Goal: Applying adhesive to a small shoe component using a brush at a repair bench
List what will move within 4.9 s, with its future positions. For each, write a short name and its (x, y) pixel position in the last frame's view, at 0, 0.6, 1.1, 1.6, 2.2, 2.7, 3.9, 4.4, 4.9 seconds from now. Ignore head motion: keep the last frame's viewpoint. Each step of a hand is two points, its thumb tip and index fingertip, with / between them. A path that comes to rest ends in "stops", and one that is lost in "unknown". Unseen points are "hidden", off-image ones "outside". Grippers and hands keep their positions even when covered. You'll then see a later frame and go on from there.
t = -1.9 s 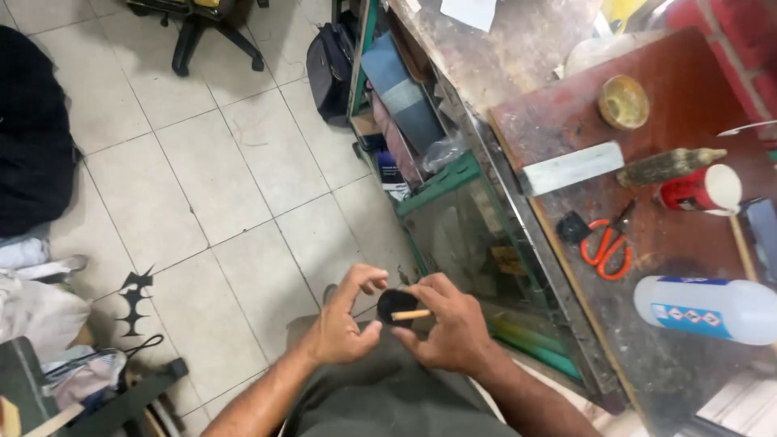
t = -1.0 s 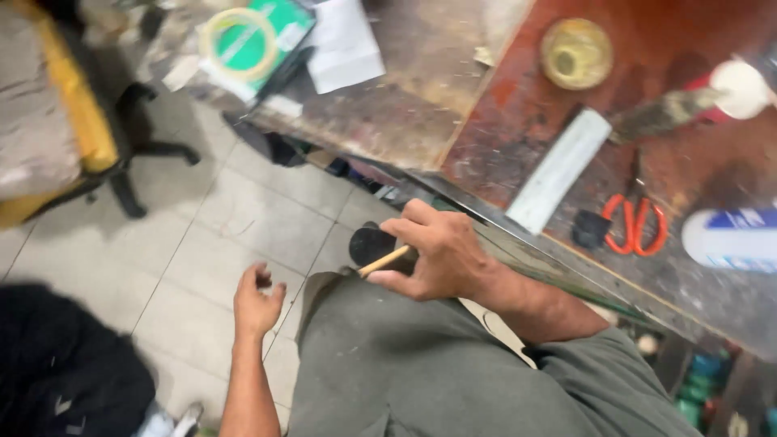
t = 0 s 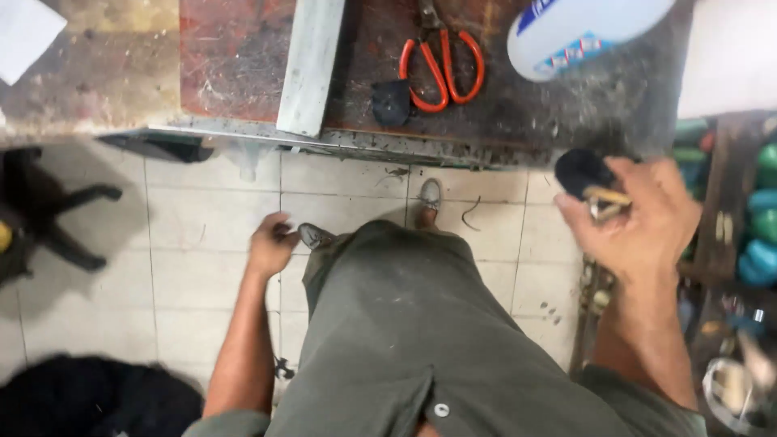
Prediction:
black rubber heel piece: (584, 172) (442, 73) stops
black rubber heel piece: (391, 103) (391, 103) (386, 95) (389, 148) (430, 209) (421, 233) (400, 289) (469, 281) (527, 292)
wooden-handled glue brush: (611, 195) (447, 88) (660, 138) outside outside outside hidden hidden hidden
left hand: (297, 234)/(284, 218) (395, 163)/(377, 136) (413, 113)/(351, 82) (390, 171)/(336, 140) (427, 233)/(387, 198) (412, 254)/(387, 214) (394, 302)/(379, 263) (465, 294)/(440, 261) (524, 307)/(500, 281)
right hand: (559, 195)/(607, 162) (431, 105)/(479, 18) (616, 117)/(587, 132) outside outside outside unknown

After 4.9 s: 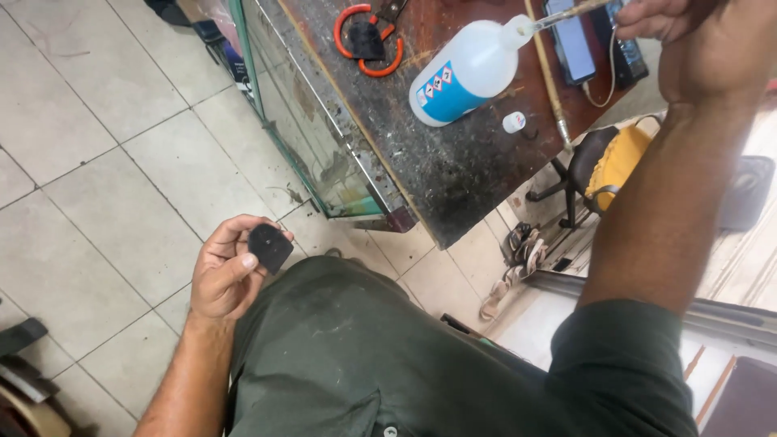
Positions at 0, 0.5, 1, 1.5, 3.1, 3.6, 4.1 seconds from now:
black rubber heel piece: (270, 246) (269, 224) (268, 212) (266, 214) (251, 241) (253, 242) (261, 241)
wooden-handled glue brush: hidden (627, 64) (420, 211) (415, 210) hidden (556, 9) hidden
left hand: (254, 258)/(260, 225) (249, 234)/(258, 198) (242, 222)/(260, 184) (237, 227)/(259, 191) (230, 258)/(239, 221) (231, 258)/(241, 222) (239, 256)/(250, 224)

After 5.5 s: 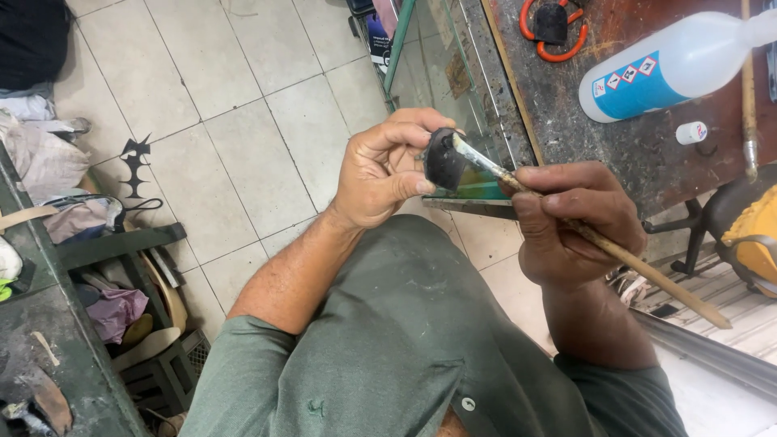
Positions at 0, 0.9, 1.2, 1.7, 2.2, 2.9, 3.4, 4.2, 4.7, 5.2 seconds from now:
black rubber heel piece: (444, 159) (446, 169) (446, 184) (436, 169) (434, 179) (443, 190) (435, 178) (435, 191) (421, 177) (433, 174)
wooden-handled glue brush: (585, 231) (610, 201) (617, 168) (611, 231) (621, 171) (597, 186) (591, 250) (594, 189) (608, 241) (586, 277)
left hand: (431, 182)/(432, 142) (422, 177)/(448, 143) (420, 190)/(449, 160) (410, 180)/(434, 142) (408, 184)/(435, 160) (421, 192)/(444, 158) (414, 185)/(436, 156) (413, 200)/(436, 171) (396, 184)/(420, 149) (412, 180)/(429, 152)
right hand: (525, 196)/(551, 206) (550, 204)/(583, 184) (559, 172)/(615, 153) (542, 207)/(569, 220) (566, 180)/(607, 174) (530, 186)/(551, 182) (500, 243)/(524, 253) (532, 175)/(553, 183) (527, 220)/(552, 231) (486, 237)/(515, 255)

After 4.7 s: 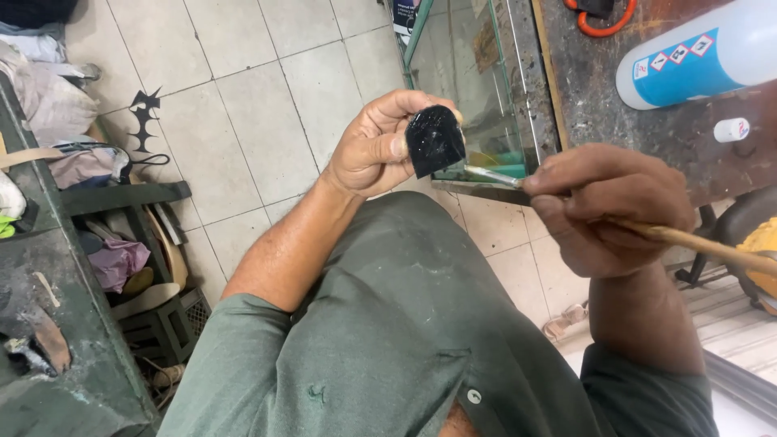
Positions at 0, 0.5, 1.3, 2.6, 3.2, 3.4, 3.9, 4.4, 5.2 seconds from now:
black rubber heel piece: (435, 141) (448, 138) (451, 157) (425, 139) (444, 155) (442, 150) (425, 153) (403, 133) (342, 38)
wooden-handled glue brush: (631, 225) (602, 260) (609, 151) (533, 296) (500, 243) (501, 237) (577, 194) (580, 154) (421, 134)
left hand: (407, 146)/(437, 111) (425, 142)/(447, 113) (432, 154)/(459, 125) (400, 132)/(420, 98) (428, 177)/(431, 106) (424, 169)/(417, 104) (409, 174)/(400, 92) (386, 148)/(380, 64) (331, 67)/outside
right hand: (544, 195)/(571, 210) (499, 209)/(528, 231) (529, 141)/(563, 131) (462, 237)/(473, 256) (452, 204)/(462, 216) (463, 197)/(475, 213) (513, 166)/(540, 175) (526, 136)/(546, 149) (363, 109)/(369, 124)

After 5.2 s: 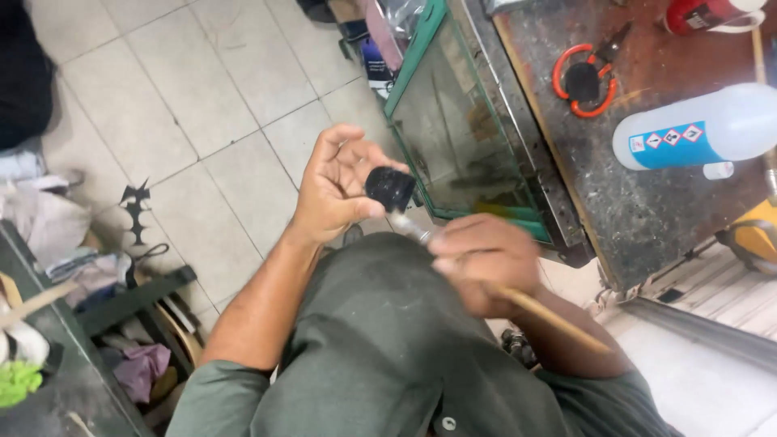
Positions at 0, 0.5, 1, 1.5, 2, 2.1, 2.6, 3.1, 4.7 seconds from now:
black rubber heel piece: (390, 188) (392, 34) outside outside outside outside outside outside (575, 152)
wooden-handled glue brush: (500, 289) (564, 187) (574, 8) outside outside outside outside outside hidden
left hand: (385, 215)/(359, 130) (395, 60)/outside outside outside outside outside outside outside (379, 27)/(384, 29)
right hand: (441, 271)/(448, 282) (511, 177)/(502, 176) outside/(518, 10) outside outside outside outside outside (718, 331)/(740, 322)

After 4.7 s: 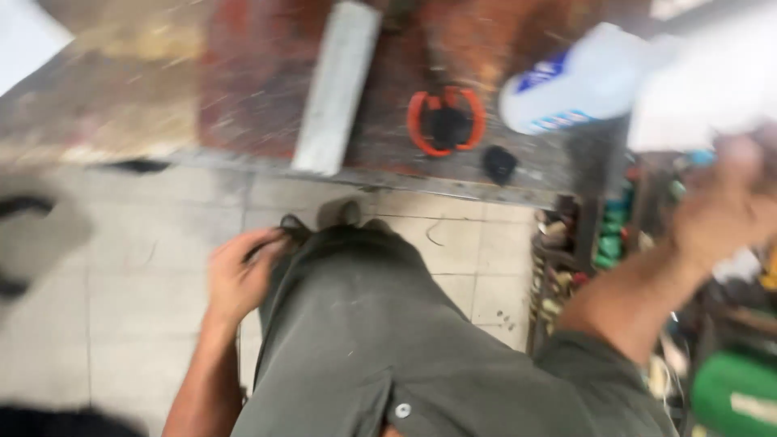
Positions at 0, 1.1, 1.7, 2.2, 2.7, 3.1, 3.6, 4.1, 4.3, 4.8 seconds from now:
wooden-handled glue brush: hidden hidden outside (691, 287) outside outside outside (564, 421) (584, 420) outside
plastic bottle with blue label: (579, 85) (499, 81) (552, 194) (507, 288) (503, 343) (491, 346) (475, 343) (469, 328) (466, 313) (441, 328)
small white bottle cap: hidden (670, 20) outside (634, 319) outside outside outside (521, 431) (529, 434) outside
left hand: (279, 243)/(282, 238) (628, 140)/(553, 58) (665, 248)/(686, 162) (596, 365)/(571, 293) outside/(524, 402) outside/(498, 407) outside/(495, 406) outside/(486, 387) outside/(483, 390) outside/(463, 404)
right hand: (718, 165)/(729, 148) (659, 26)/(677, 19) outside (644, 338)/(633, 314) outside outside outside outside/(524, 428) outside/(525, 430) outside

